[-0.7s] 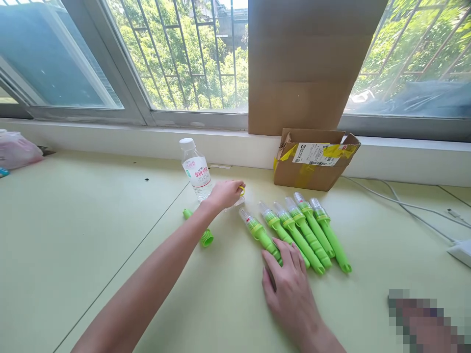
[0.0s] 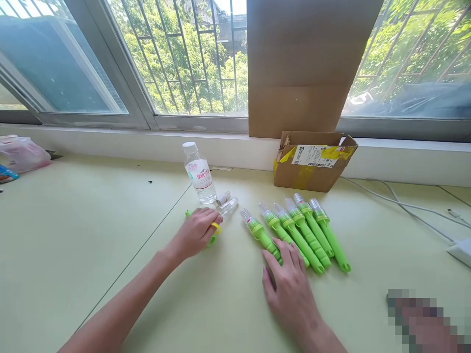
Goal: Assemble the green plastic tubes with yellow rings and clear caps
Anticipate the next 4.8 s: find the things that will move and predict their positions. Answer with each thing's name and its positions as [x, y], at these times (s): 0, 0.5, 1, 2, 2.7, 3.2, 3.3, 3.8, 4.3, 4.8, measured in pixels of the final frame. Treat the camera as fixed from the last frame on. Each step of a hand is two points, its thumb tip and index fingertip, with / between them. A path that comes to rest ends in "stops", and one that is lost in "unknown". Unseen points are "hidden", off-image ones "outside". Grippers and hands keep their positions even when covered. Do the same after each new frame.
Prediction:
green plastic tube: [202, 228] [236, 282] [258, 267] [260, 269] [263, 267] [260, 266] [259, 266] [263, 265] stops
yellow ring: [216, 227] [229, 238] [230, 227] [244, 240] [248, 237] [245, 240] [245, 240] [248, 237] stops
left hand: [217, 220]/[219, 229] [243, 228]/[247, 257] [236, 228]/[236, 227] [248, 244]/[254, 230] [250, 247]/[254, 234] [251, 246]/[242, 245] [252, 245]/[241, 246] [255, 245]/[244, 243] [256, 243]/[243, 245] [264, 254]/[245, 247]
right hand: [271, 267]/[261, 255] [260, 286]/[256, 261] [269, 279]/[258, 253] [271, 278]/[261, 252] [269, 277]/[264, 248] [268, 276]/[261, 248] [268, 277]/[261, 249] [269, 275]/[264, 247] stops

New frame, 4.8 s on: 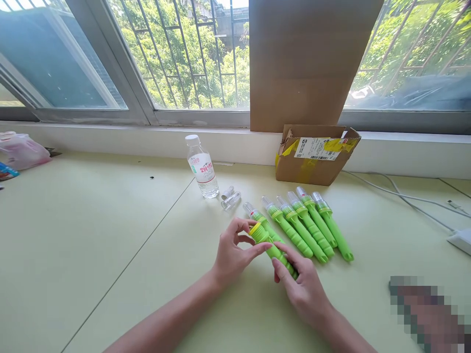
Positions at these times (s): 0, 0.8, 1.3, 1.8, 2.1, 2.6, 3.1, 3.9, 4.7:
right hand: [274, 261]/[268, 245] [273, 259]/[273, 256] [272, 260]/[271, 252] [273, 259]/[269, 252] [276, 255]/[271, 261] [273, 259]/[273, 255] [272, 260]/[273, 259] [272, 257]/[272, 260] [271, 261]/[273, 267]

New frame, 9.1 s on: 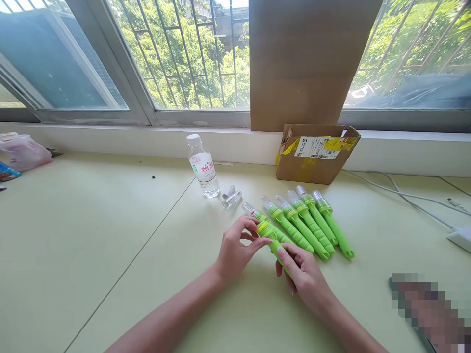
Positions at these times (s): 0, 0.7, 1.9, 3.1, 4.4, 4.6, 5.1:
left hand: [269, 241]/[258, 235] [271, 243]/[260, 235] [267, 239]/[257, 238] [266, 242]/[263, 238] stops
right hand: [276, 252]/[275, 263] [274, 254]/[274, 261] [274, 252]/[274, 268] [275, 253]/[275, 258] [273, 255]/[278, 255] [275, 252]/[273, 256] [275, 252]/[278, 253]

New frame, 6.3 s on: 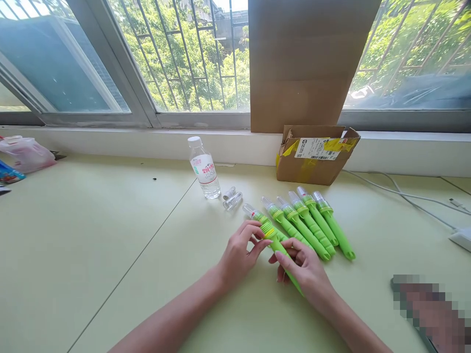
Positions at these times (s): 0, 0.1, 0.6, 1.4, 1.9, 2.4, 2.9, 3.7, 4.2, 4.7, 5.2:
left hand: [267, 242]/[264, 241] [266, 242]/[265, 240] [267, 242]/[266, 238] [267, 243]/[267, 238] [266, 244]/[268, 239] [264, 239]/[263, 239] [241, 217]/[250, 220] [252, 221]/[252, 223] [258, 222]/[254, 228] [246, 218]/[248, 218] [240, 214]/[230, 192]
right hand: [277, 251]/[279, 253] [278, 250]/[276, 251] [273, 254]/[280, 254] [279, 249]/[277, 254] [278, 250]/[278, 258] [283, 247]/[280, 268] [288, 243]/[287, 268] [285, 244]/[284, 265] stops

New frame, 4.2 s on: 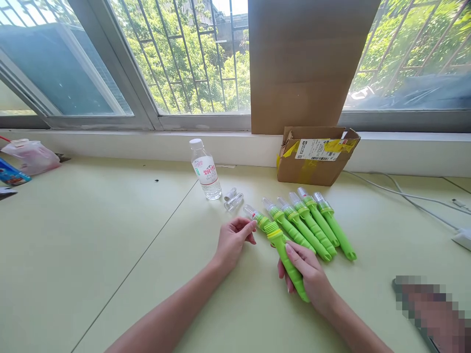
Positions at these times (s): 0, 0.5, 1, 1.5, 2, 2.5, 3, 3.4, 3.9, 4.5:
small clear insert with white base: [230, 195] [230, 195] [230, 195] [233, 193] [232, 195] [229, 193] [225, 195] [222, 200] [218, 205] [227, 211]
left hand: [258, 223]/[255, 229] [247, 219]/[249, 219] [240, 215]/[231, 193] [243, 213]/[233, 188] [244, 213]/[235, 189] [245, 213]/[234, 195] [245, 213]/[232, 202] [242, 216]/[224, 209] [238, 218]/[221, 213] [229, 214]/[226, 209]

